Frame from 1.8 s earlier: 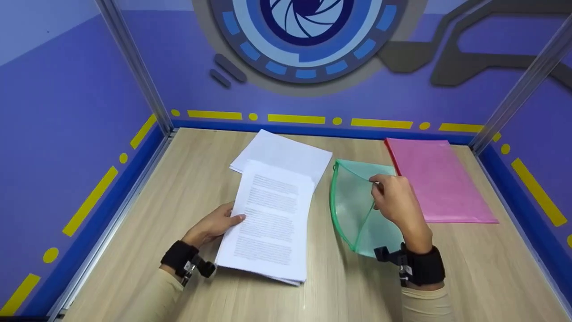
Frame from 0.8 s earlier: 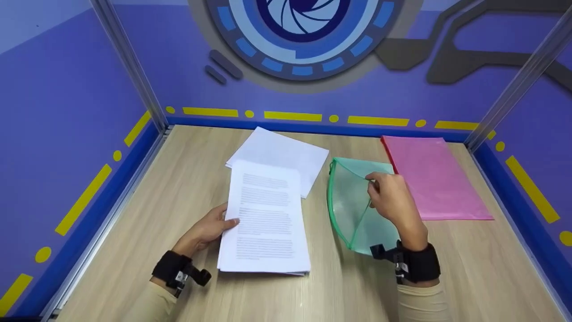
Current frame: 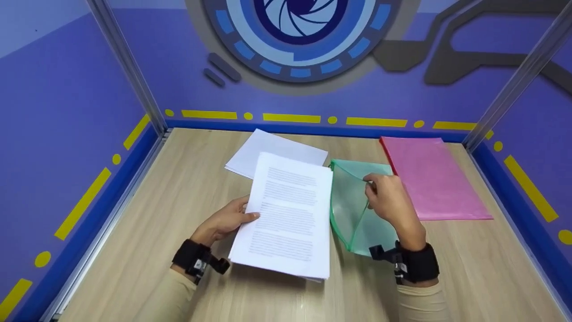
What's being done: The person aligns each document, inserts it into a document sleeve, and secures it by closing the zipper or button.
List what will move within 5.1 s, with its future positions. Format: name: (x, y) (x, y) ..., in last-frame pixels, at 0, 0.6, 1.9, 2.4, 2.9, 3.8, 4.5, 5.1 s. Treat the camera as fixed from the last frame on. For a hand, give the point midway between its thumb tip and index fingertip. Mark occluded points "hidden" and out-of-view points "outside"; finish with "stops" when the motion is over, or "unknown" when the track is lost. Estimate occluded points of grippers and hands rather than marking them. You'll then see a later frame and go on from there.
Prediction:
stack of printed pages: (286, 214) (304, 205) (309, 205) (314, 203) (315, 203) (325, 202) stops
left hand: (267, 212) (284, 204) (286, 206) (292, 204) (294, 205) (305, 202) (316, 203) (321, 205)
right hand: (366, 186) (359, 193) (354, 194) (350, 193) (350, 191) (348, 191) (345, 192) (341, 190)

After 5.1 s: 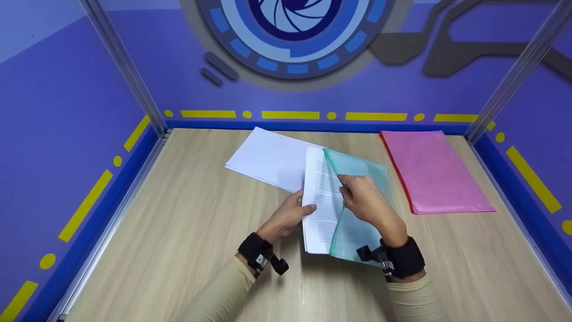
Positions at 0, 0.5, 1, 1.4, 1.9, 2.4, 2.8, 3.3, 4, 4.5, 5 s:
stack of printed pages: (329, 200) (327, 202) (325, 204) (326, 205) (331, 204) (328, 214) (338, 230) hidden hidden hidden hidden
green zipper document sleeve: (359, 206) (356, 206) (352, 208) (349, 210) (352, 213) (340, 212) (343, 223) (332, 211) (340, 151) (350, 157) (352, 160)
left hand: (321, 201) (323, 202) (330, 203) (332, 203) (316, 186) (293, 169) (295, 186) (277, 172) (322, 178) (328, 182) (327, 182)
right hand: (340, 186) (336, 186) (330, 188) (328, 190) (340, 185) (356, 186) (354, 192) (399, 170) (325, 187) (322, 190) (326, 187)

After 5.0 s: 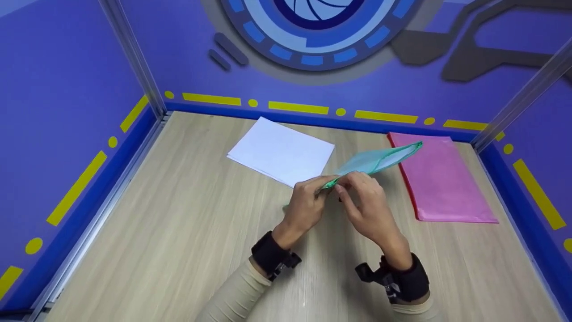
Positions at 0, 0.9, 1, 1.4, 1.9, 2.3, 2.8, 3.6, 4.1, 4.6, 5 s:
green zipper document sleeve: (369, 164) (370, 165) (370, 165) (368, 166) (367, 167) (364, 168) (355, 177) (353, 179) stops
left hand: (340, 184) (337, 184) (337, 184) (334, 183) (331, 184) (330, 183) (330, 184) (324, 180) (326, 183) (321, 178) (318, 174)
right hand: (341, 190) (351, 185) (352, 185) (354, 185) (357, 183) (358, 183) (362, 182) (366, 180) (372, 180) (375, 179) (377, 177)

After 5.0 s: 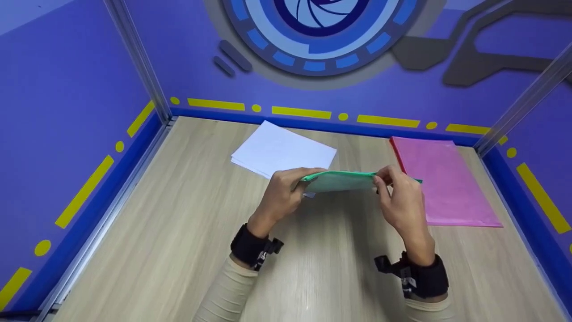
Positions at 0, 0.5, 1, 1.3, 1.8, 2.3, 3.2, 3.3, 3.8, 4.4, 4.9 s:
green zipper document sleeve: (351, 182) (349, 180) (348, 181) (347, 181) (344, 179) (342, 178) stops
left hand: (320, 177) (317, 175) (315, 175) (312, 174) (308, 172) (306, 169) (304, 169) (304, 169) (302, 168) stops
right hand: (379, 181) (381, 181) (381, 181) (382, 181) (389, 179) (394, 178) (399, 178) (399, 178) (403, 177) (416, 177) (423, 177)

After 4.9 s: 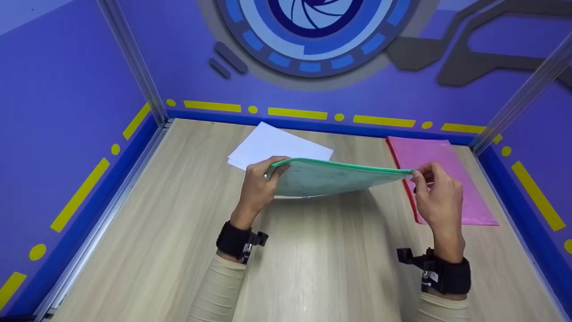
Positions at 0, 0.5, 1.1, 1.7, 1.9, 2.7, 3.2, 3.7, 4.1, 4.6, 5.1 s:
green zipper document sleeve: (333, 178) (335, 180) (322, 182) (240, 139) (248, 141) (257, 175) stops
left hand: (294, 167) (294, 166) (273, 160) (226, 151) (244, 167) (286, 210) (302, 201) (314, 172) (306, 177) unknown
right hand: (419, 176) (428, 175) (417, 174) (401, 178) (398, 179) (395, 180) (391, 179) (383, 173) (362, 176) (352, 190) (350, 189)

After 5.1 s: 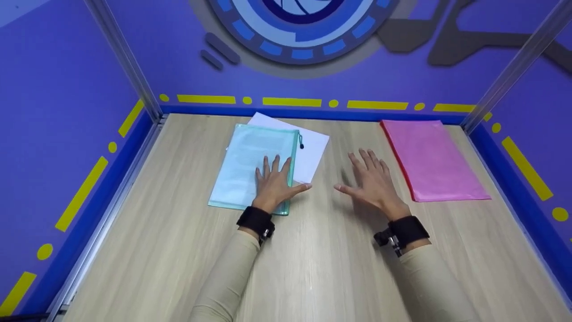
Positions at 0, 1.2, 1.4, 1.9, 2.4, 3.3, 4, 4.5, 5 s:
pink zipper document sleeve: (432, 160) (424, 159) (422, 159) (399, 166) (377, 180) (392, 186) (404, 170) (397, 171) (393, 167)
left hand: (303, 174) (296, 179) (295, 177) (300, 176) (315, 175) (340, 172) (336, 163) (342, 169) (341, 169)
right hand: (348, 173) (413, 186) (417, 188) (422, 198) (421, 197) (412, 182) (351, 179) (339, 178) (341, 175)

